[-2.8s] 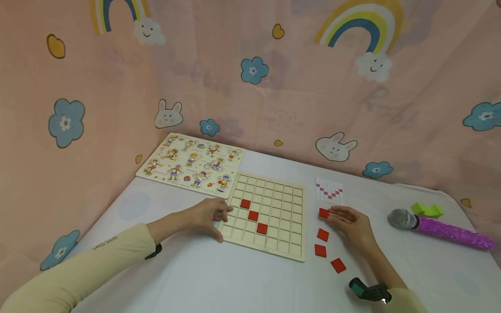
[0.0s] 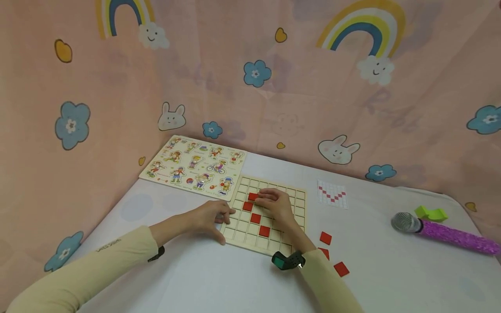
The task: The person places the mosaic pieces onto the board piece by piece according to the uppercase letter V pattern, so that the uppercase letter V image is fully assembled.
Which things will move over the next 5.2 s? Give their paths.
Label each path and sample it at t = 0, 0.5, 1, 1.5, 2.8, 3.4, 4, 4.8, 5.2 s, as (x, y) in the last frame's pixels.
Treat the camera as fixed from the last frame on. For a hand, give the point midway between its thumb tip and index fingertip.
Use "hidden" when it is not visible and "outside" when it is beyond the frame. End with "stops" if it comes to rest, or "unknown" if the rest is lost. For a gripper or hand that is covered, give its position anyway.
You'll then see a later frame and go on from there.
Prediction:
red square mosaic tile: (253, 197) (247, 196) (243, 196) stops
right hand: (264, 195) (258, 194) (254, 194) (252, 194) (271, 193) (299, 201) (333, 216) (335, 235) (336, 235)

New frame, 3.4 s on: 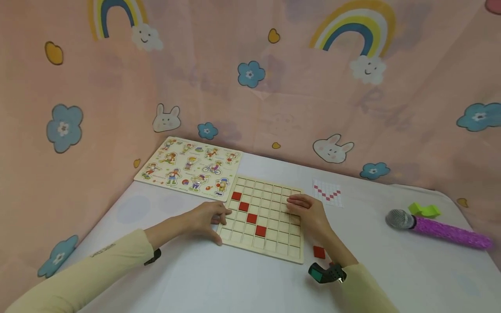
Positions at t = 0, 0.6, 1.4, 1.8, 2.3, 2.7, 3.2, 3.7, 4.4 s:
red square mosaic tile: (321, 236) (321, 236) (322, 236) (322, 236) (324, 232) (325, 229) (317, 229) (305, 226) (287, 224)
right hand: (295, 200) (328, 214) (331, 233) (332, 233) (335, 228) (336, 226) (328, 225) (317, 223) (298, 220)

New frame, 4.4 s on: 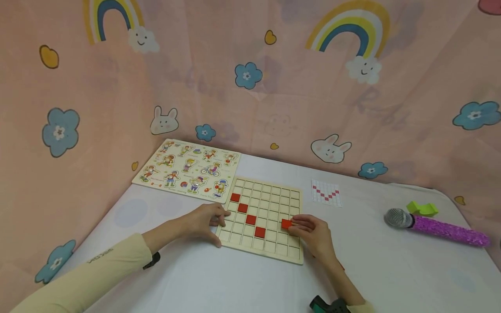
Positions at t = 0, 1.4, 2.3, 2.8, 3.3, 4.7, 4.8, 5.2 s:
red square mosaic tile: (287, 224) (276, 225) stops
right hand: (297, 221) (286, 222) (286, 222) (285, 222) (284, 221) (347, 254) (347, 259) (345, 263)

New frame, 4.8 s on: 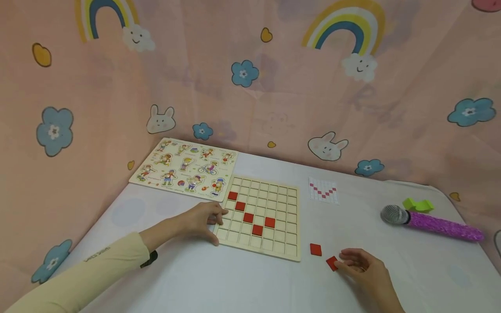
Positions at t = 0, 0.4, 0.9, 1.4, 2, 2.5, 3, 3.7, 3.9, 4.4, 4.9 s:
red square mosaic tile: (333, 263) (334, 262) (337, 257) (328, 243) (315, 230) (307, 222) (301, 218) (291, 216) (290, 216) (286, 216) (284, 215)
right hand: (344, 255) (342, 260) (348, 255) (339, 241) (325, 227) (318, 219) (312, 214) (302, 213) (300, 213) stops

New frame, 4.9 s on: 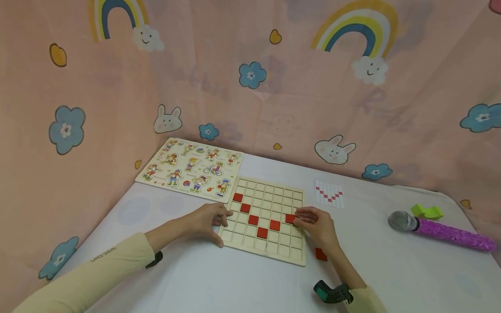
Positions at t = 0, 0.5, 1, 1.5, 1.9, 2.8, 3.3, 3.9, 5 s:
red square mosaic tile: (321, 255) (321, 255) (321, 255) (321, 255) (321, 254) (321, 251) (322, 247) (327, 234) (315, 213)
right hand: (302, 214) (300, 215) (305, 219) (328, 229) (328, 246) (330, 250) (333, 244) (337, 231) (327, 211)

